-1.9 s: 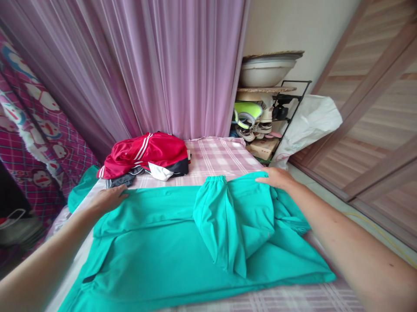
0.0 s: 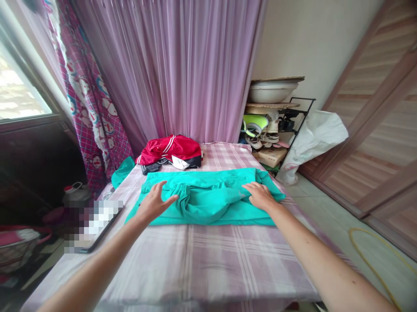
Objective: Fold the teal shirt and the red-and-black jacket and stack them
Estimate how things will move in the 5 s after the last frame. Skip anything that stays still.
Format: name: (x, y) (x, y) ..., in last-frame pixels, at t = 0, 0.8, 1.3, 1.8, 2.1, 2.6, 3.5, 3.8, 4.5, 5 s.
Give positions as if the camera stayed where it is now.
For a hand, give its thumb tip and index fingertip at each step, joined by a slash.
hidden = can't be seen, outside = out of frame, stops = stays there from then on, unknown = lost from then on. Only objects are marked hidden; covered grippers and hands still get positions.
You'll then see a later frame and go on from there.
teal shirt: (205, 199) (202, 192) (202, 198) (202, 194) (204, 195) (199, 199) (200, 197) (199, 198) (197, 194) (202, 198)
left hand: (175, 196)/(167, 183) (152, 166)/(148, 160) (204, 194)/(207, 188) (208, 206)/(211, 203) (170, 181)/(169, 178) unknown
right hand: (253, 197)/(242, 188) (247, 173)/(245, 172) (242, 171)/(240, 171) (245, 174)/(241, 171) (248, 175)/(252, 172) (243, 175)/(253, 169) (222, 186)/(221, 181) (242, 187)/(235, 178) unknown

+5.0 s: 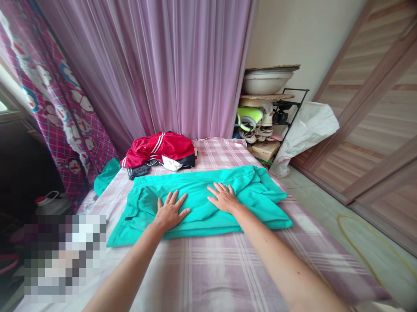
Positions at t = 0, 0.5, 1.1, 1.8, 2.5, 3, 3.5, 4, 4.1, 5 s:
smartphone in a light case: (68, 256) (68, 256) (76, 242) (83, 230) (82, 221) (85, 237) (87, 238) (76, 248) stops
left hand: (189, 208)/(187, 194) (121, 218)/(120, 211) (94, 238)/(76, 237) (61, 225)/(102, 211) (86, 221)/(92, 216) (93, 237)/(80, 231) (95, 241)/(84, 235) (118, 221)/(108, 209) (142, 209)/(139, 197) (155, 205)/(153, 195)
right hand: (208, 197)/(207, 188) (216, 199)/(216, 190) (219, 199)/(218, 192) (218, 199)/(217, 191) (219, 199)/(217, 192) (219, 199)/(217, 192) (219, 199)/(217, 191) (218, 199)/(217, 191) (218, 199)/(217, 192) (249, 163)/(254, 162)

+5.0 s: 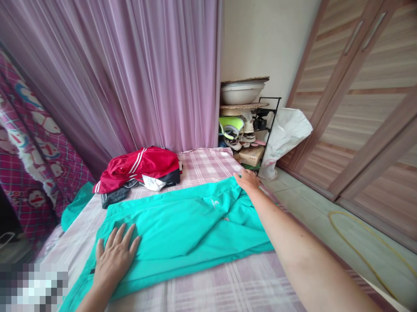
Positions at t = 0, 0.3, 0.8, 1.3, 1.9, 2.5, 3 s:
left hand: (134, 239)/(132, 226) (134, 240)/(131, 227) (136, 241)/(133, 228) (143, 208)/(139, 200) (140, 209)/(133, 202) (146, 238)/(146, 224) (129, 252)/(136, 240)
right hand: (236, 174)/(241, 172) (234, 180)/(237, 177) (219, 180)/(220, 173) (221, 188)/(224, 182) (200, 203)/(202, 194) (213, 217)/(212, 204) (218, 227)/(217, 216)

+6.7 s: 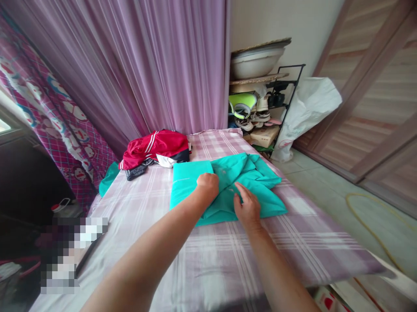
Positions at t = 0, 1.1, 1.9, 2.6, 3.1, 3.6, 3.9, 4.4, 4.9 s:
teal shirt: (223, 186) (215, 193) (198, 191) (200, 205) (201, 204) (198, 205) (198, 204) (200, 205) (201, 210)
right hand: (237, 194)/(233, 183) (258, 181)/(261, 173) (231, 164)/(233, 164) (230, 197)/(231, 196) (232, 200)/(236, 203) (227, 198)/(229, 183) (208, 201)/(209, 188) (214, 187)/(214, 184) (212, 171)/(210, 171)

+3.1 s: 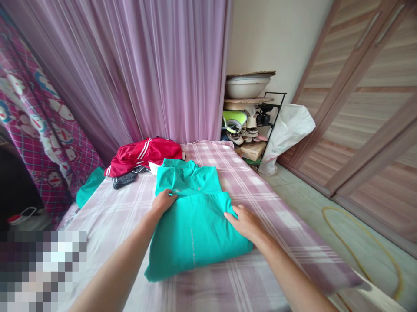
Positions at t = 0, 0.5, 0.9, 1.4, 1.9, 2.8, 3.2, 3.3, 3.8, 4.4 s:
teal shirt: (194, 217) (192, 218) (191, 217) (193, 218) (193, 223) (196, 223) (198, 225) (197, 225) (193, 225) (194, 224)
left hand: (176, 196)/(172, 193) (176, 195)/(174, 187) (196, 212)/(193, 200) (181, 204)/(182, 204) (176, 209)/(176, 215) (161, 190)/(161, 192) (159, 189)/(160, 189) (158, 188)/(158, 186) (175, 183)/(176, 177) (162, 200)/(162, 204)
right hand: (226, 213)/(229, 216) (221, 211)/(223, 195) (202, 214)/(203, 200) (209, 199)/(208, 196) (206, 182)/(204, 182) (218, 184)/(220, 187) (223, 181)/(226, 180) (214, 183)/(217, 180) (199, 203)/(202, 194) (208, 200)/(211, 196)

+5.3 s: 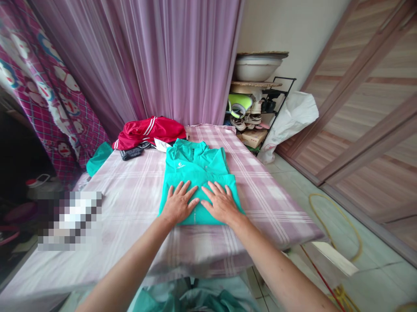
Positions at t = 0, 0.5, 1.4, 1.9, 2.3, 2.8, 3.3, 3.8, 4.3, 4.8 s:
teal shirt: (199, 182) (197, 184) (196, 198) (190, 186) stops
left hand: (195, 198)/(195, 186) (172, 226)/(176, 199) (149, 198)/(145, 206) (165, 160)/(161, 157) (188, 173)/(188, 166) (172, 175)/(170, 167) (173, 174)/(170, 167) (173, 174)/(170, 167) (194, 170)/(188, 163) (178, 178)/(174, 169)
right hand: (204, 197)/(204, 185) (222, 227)/(216, 201) (245, 191)/(236, 185) (210, 157)/(210, 155) (191, 172)/(194, 166) (207, 174)/(211, 167) (191, 168)/(194, 159) (203, 170)/(205, 164) (206, 172)/(208, 165) (206, 173)/(208, 165)

